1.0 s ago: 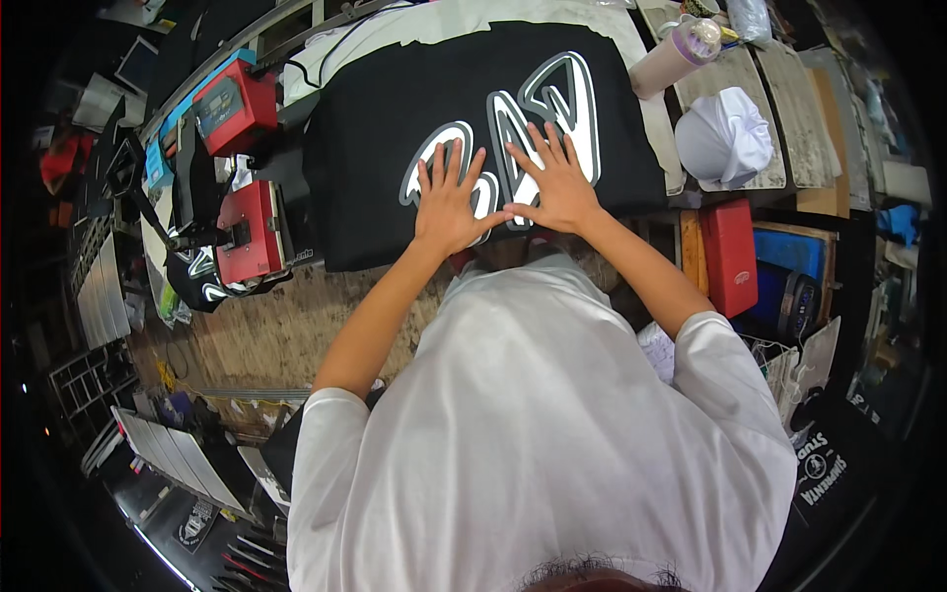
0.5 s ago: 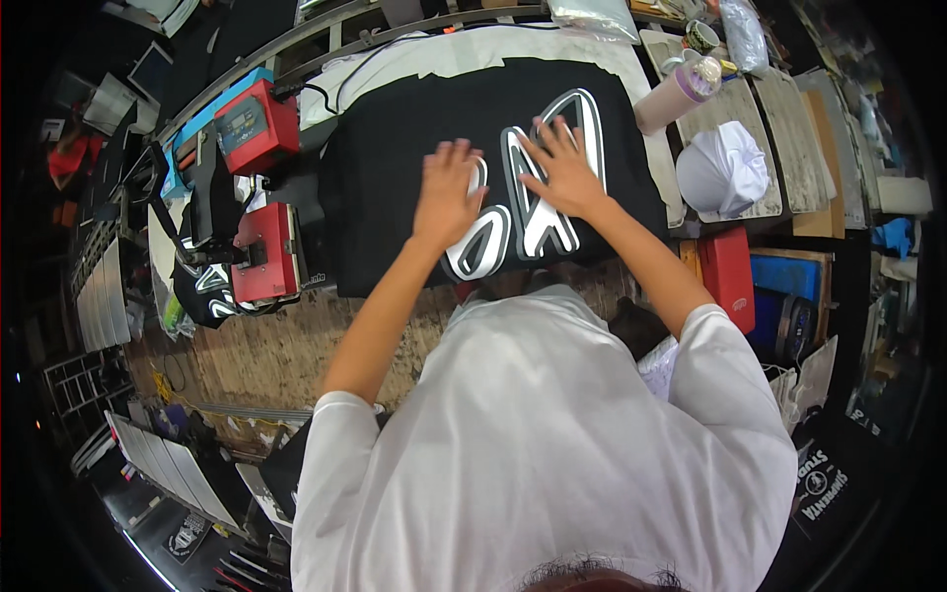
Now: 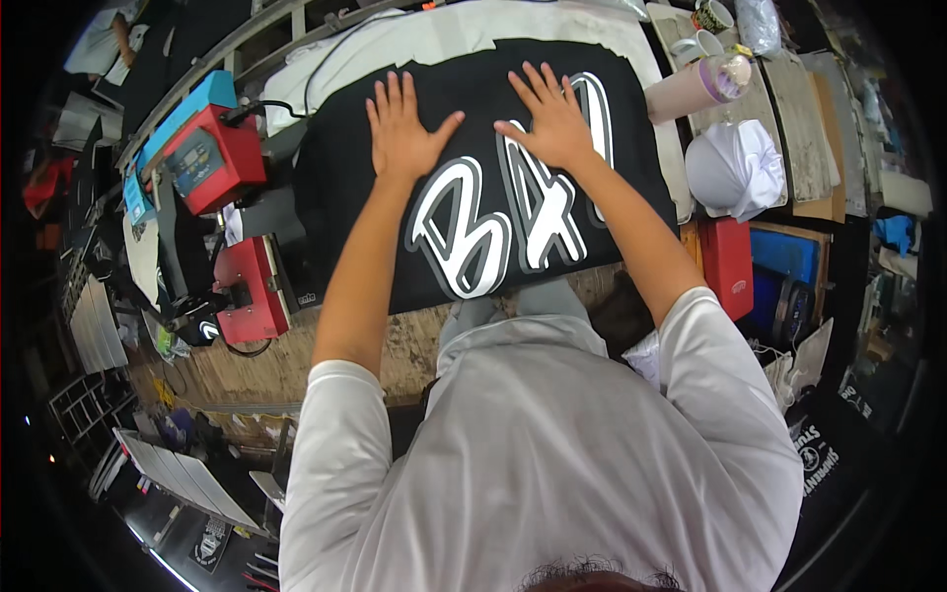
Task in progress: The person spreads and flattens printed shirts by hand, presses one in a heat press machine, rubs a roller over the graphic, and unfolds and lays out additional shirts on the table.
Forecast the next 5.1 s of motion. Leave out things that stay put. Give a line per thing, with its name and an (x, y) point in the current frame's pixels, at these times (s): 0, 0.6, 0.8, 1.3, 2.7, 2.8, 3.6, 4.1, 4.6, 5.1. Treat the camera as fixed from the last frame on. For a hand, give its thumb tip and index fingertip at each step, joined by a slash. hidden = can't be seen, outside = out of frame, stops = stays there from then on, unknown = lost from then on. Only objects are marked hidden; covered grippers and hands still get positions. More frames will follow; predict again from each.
black shirt with white BAD print: hidden (362, 506) (362, 506) (366, 510) (358, 536) (373, 516) (353, 484) (480, 467) (487, 524) (494, 565)
left hand: (460, 112)/(403, 69) (349, 221)/(317, 219) (327, 344)/(321, 340) (408, 490)/(422, 495) (380, 581)/(365, 569) outside/(391, 575) (517, 426)/(514, 416) (580, 388)/(579, 382) (575, 434)/(573, 434) (483, 491)/(479, 483)
right hand: (500, 122)/(515, 68) (539, 97)/(538, 55) (545, 40)/(562, 10) (387, 166)/(372, 124) (325, 391)/(312, 390) (369, 365)/(367, 374) (419, 434)/(416, 430) (474, 419)/(464, 413) (518, 462)/(512, 459) (490, 519)/(488, 515)

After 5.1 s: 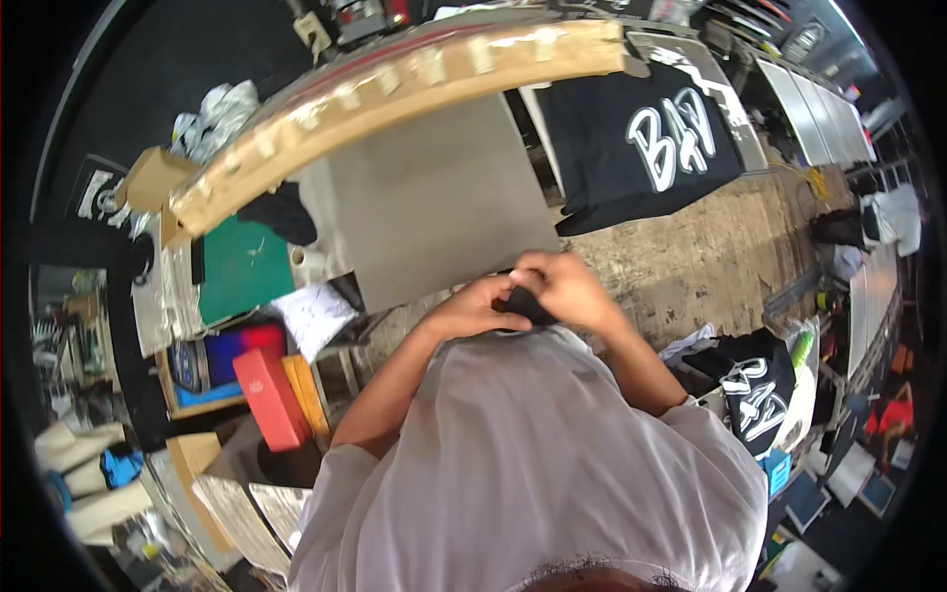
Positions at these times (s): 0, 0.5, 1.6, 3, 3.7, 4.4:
black shirt with white BAD print: (525, 306) (550, 261) (455, 293) (383, 241) (463, 200) (449, 197)
left hand: (525, 326)/(526, 302) (473, 322)/(468, 310) (337, 328)/(325, 322) (241, 279)/(237, 248) (317, 134)/(310, 134) (348, 194)/(335, 202)
right hand: (515, 276)/(517, 273) (596, 162)/(598, 177) (661, 216)/(661, 186) (651, 117)/(640, 88) (525, 62)/(534, 57) (567, 145)/(563, 163)

